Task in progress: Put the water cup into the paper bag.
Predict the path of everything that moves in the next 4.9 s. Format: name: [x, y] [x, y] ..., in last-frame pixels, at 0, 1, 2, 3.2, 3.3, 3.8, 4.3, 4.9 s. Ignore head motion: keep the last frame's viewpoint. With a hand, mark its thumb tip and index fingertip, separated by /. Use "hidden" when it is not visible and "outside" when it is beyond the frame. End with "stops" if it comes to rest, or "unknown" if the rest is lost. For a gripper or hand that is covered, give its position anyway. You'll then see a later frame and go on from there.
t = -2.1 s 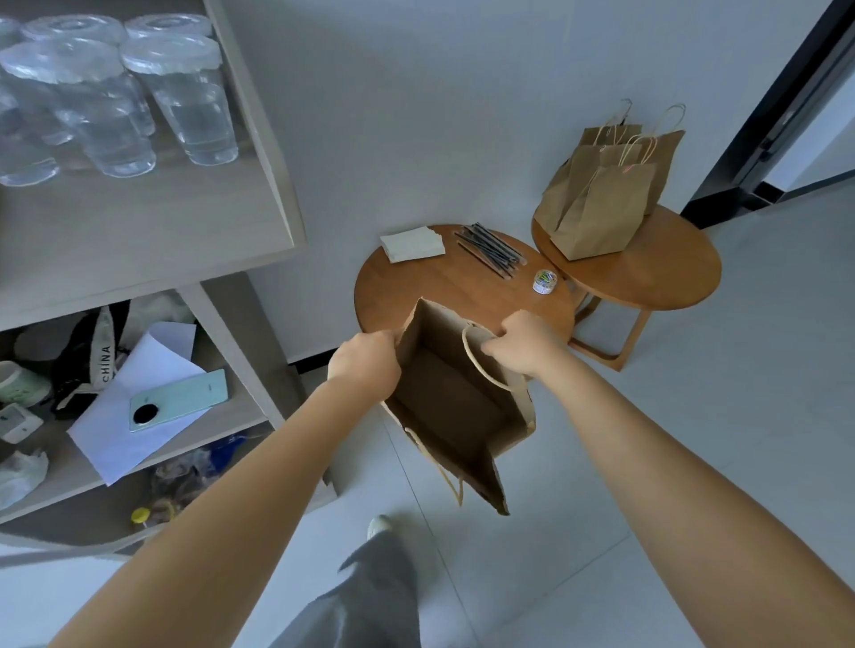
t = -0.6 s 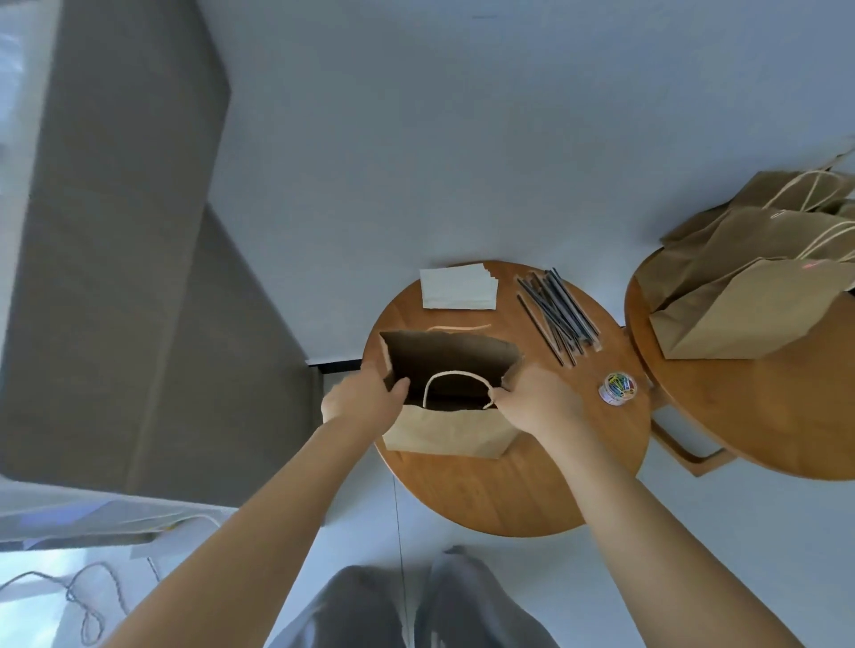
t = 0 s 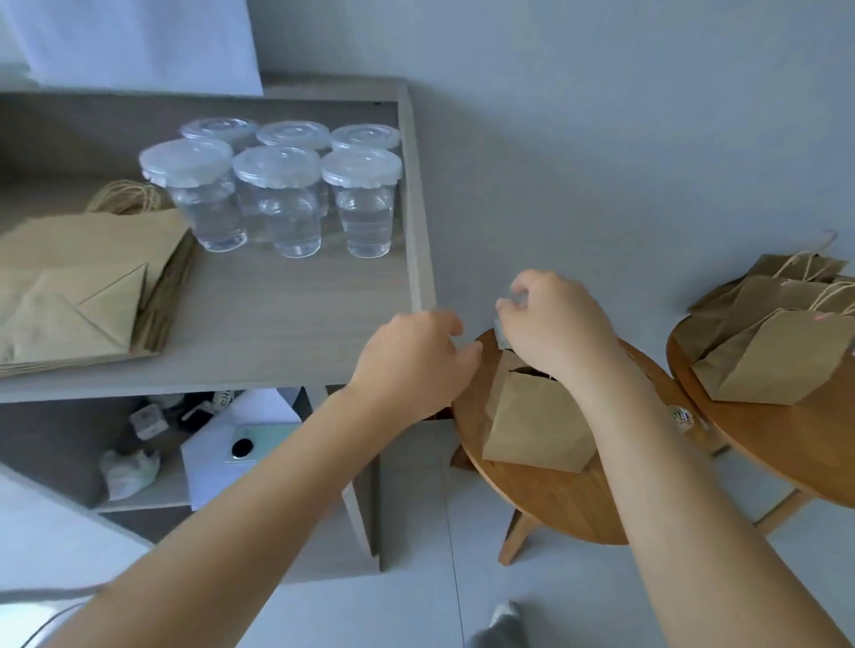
brown paper bag: [537, 420] [537, 420] [537, 420] [547, 414] [545, 413] [545, 422] [528, 420] [529, 453]
lidded plastic water cup: [363, 202] [360, 213] [321, 280] [668, 383] [659, 370] [655, 319] [569, 383] [553, 425]
left hand: [474, 337]/[461, 326] [312, 242]/[310, 231] [326, 317]/[338, 255] [529, 353]/[540, 354] [529, 354]/[541, 361] [565, 424]/[539, 360] [572, 425]/[540, 359] [562, 430]/[531, 359]
right hand: [507, 293]/[515, 291] [305, 190]/[344, 134] [226, 258]/[304, 184] [647, 382]/[677, 317] [638, 368]/[667, 308] [634, 322]/[661, 272] [553, 397]/[570, 355] [546, 440]/[556, 402]

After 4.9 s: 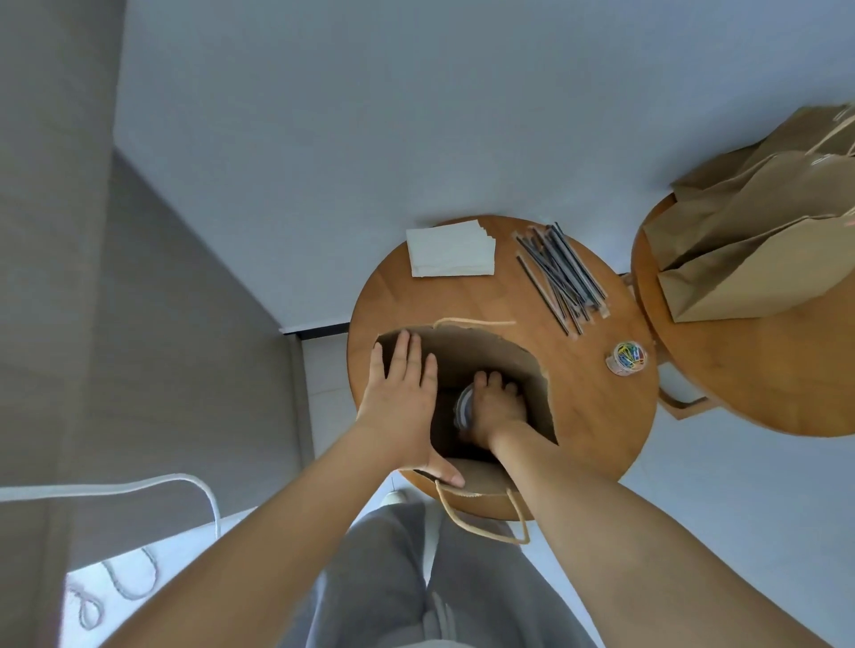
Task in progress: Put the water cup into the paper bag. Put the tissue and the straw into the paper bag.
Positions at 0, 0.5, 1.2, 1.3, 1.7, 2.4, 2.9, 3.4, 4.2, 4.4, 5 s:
lidded plastic water cup: [470, 410] [488, 409] stops
white tissue: [450, 250] [450, 250] [450, 250] [450, 250] [459, 246] [460, 248] [474, 250] [494, 271] [486, 288] [485, 295] [548, 212]
wrapped black straw: [542, 295] [542, 295] [542, 295] [542, 295] [542, 295] [542, 295] [542, 295] [536, 306] [524, 324] [513, 324] [538, 227]
left hand: [464, 471]/[431, 345] [474, 446]/[437, 333] [415, 267]/[423, 271] [422, 269]/[427, 275] [441, 241]/[430, 224] [452, 241]/[441, 227] [461, 224]/[461, 231] [495, 247]/[496, 252] [481, 273]/[486, 277] [481, 279]/[485, 282] [544, 230]/[572, 198]
right hand: [459, 434]/[478, 373] [491, 376]/[499, 342] [497, 258]/[490, 264] [485, 263]/[481, 270] [466, 261]/[465, 260] [462, 257]/[461, 257] [484, 258]/[489, 257] [503, 265]/[498, 260] [520, 313]/[527, 316] [513, 311]/[514, 317] [539, 210]/[571, 205]

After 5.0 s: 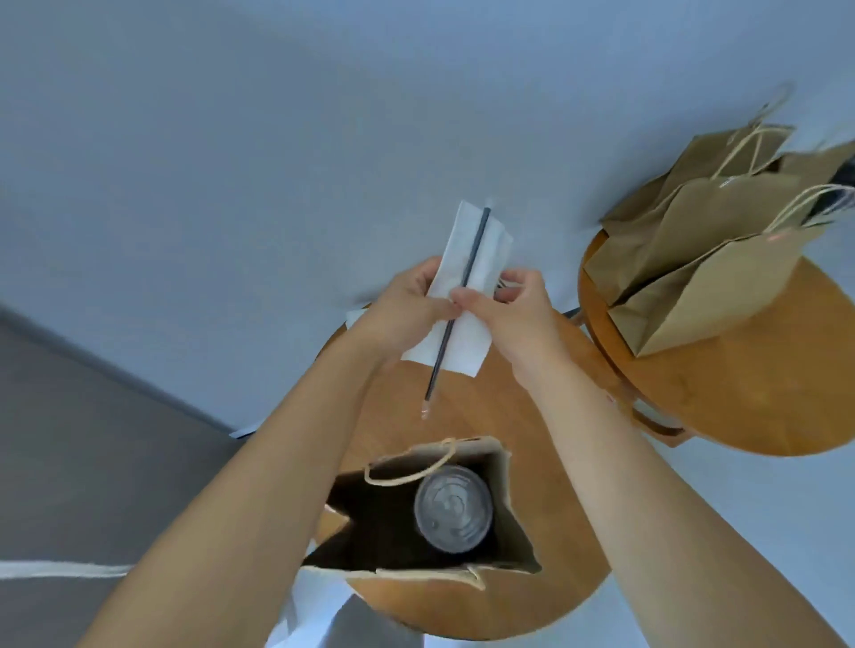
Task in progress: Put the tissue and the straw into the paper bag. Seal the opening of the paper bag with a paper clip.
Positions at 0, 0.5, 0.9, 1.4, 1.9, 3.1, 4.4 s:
brown paper bag: [414, 521] [414, 521] [429, 504] [416, 510] [418, 508] [364, 503] [364, 503]
white tissue: [464, 287] [565, 422] [521, 498] [394, 515] hidden hidden hidden
wrapped black straw: [457, 305] [568, 482] [511, 545] [391, 540] hidden hidden hidden
left hand: [461, 310]/[483, 271] [493, 482]/[509, 459] [373, 516]/[381, 511] [413, 622]/[347, 474] [382, 580]/[342, 456] [587, 415]/[588, 431] [582, 403]/[582, 416]
right hand: [452, 288]/[488, 274] [542, 439]/[559, 405] [492, 509]/[524, 483] [377, 533]/[404, 494] [373, 549]/[375, 494] [616, 413]/[613, 417] [607, 396]/[592, 385]

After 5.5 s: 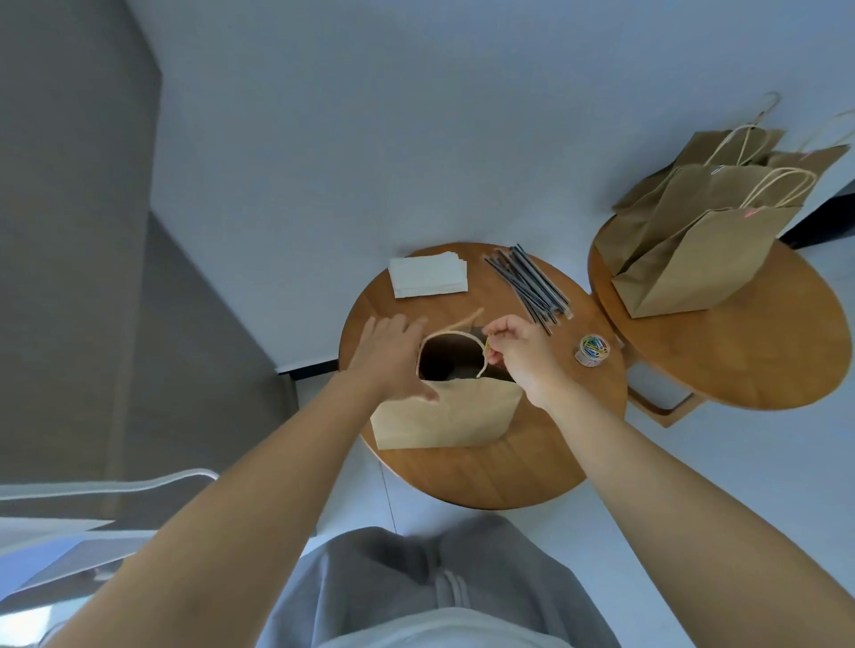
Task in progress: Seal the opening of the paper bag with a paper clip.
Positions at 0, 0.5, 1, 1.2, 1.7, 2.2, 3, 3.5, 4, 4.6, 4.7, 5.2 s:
brown paper bag: [445, 401] [447, 397] [438, 400] [438, 398] [438, 402] [429, 401] [467, 390] [687, 385] outside outside outside outside
yellow paper clip: [488, 345] [483, 338] [453, 360] [455, 357] [451, 356] [447, 364] [486, 355] [691, 340] outside outside outside [846, 199]
left hand: [443, 394]/[428, 321] [448, 365]/[443, 360] [445, 364]/[427, 364] [448, 362]/[433, 369] [447, 361]/[438, 370] [439, 362]/[434, 367] [432, 353]/[417, 366] [633, 331]/[624, 335] [808, 297]/[787, 310] [840, 237]/[834, 245] [837, 230]/[834, 238] [804, 198]/[803, 210]
right hand: [497, 338]/[484, 336] [489, 329]/[482, 325] [466, 362]/[457, 367] [466, 346]/[456, 349] [458, 345]/[450, 350] [472, 372]/[457, 347] [529, 359]/[541, 364] [745, 351]/[761, 362] outside outside outside outside

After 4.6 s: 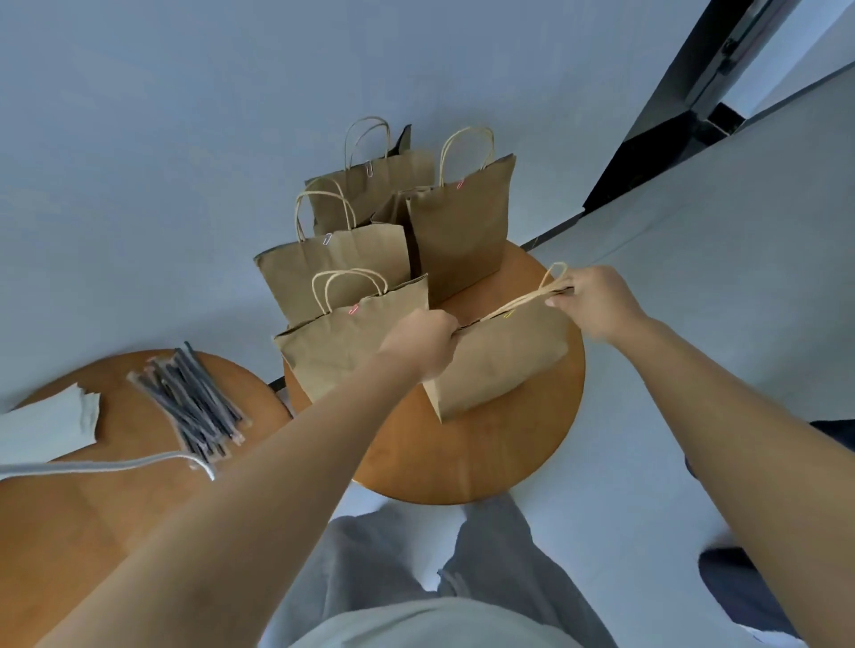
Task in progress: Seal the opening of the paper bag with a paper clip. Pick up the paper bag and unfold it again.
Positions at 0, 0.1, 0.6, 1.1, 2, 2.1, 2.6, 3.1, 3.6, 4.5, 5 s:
brown paper bag: [497, 354] [502, 339] [495, 286] [485, 282] [455, 326] stops
yellow paper clip: [508, 314] [513, 295] [502, 239] [490, 236] hidden hidden hidden hidden hidden hidden hidden
left hand: [452, 329]/[441, 346] [458, 312]/[452, 326] [444, 254]/[452, 266] [434, 255]/[432, 258] outside outside unknown
right hand: [550, 297]/[547, 291] [548, 278]/[547, 274] [532, 224]/[545, 230] [526, 218]/[517, 203] outside outside unknown

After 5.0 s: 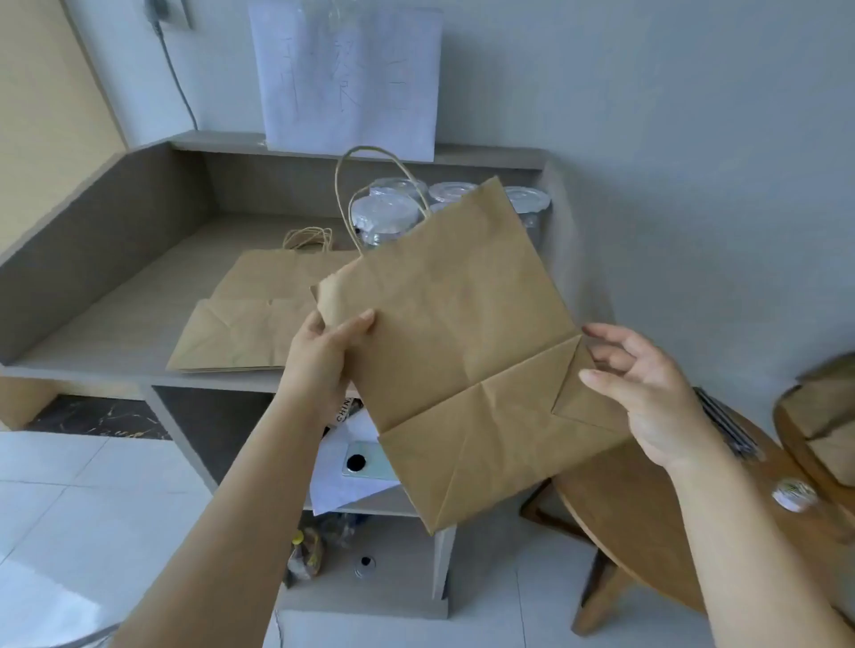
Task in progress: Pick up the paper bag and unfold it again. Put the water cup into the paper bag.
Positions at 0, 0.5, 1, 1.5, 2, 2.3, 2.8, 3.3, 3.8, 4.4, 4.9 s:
brown paper bag: [468, 354] [756, 480] [797, 452] [759, 413] [732, 396] [724, 382] [703, 421] [684, 484] [683, 473] [704, 486] [704, 486]
left hand: [374, 311]/[366, 297] [727, 459]/[771, 453] outside/[837, 424] [745, 382]/[767, 390] [675, 379]/[691, 387] [646, 361]/[645, 356] [622, 402]/[627, 408] [627, 468]/[623, 470] [648, 443]/[651, 453] [691, 373]/[686, 383] [603, 252]/[592, 267]
right hand: [575, 376]/[572, 328] [818, 399]/[772, 420] [830, 400]/[817, 399] [769, 387]/[768, 387] [792, 407]/[789, 412] [835, 409]/[827, 405] [812, 436]/[810, 430] [756, 485]/[750, 491] [746, 431]/[744, 435] [750, 356]/[743, 361] [621, 239]/[615, 243]

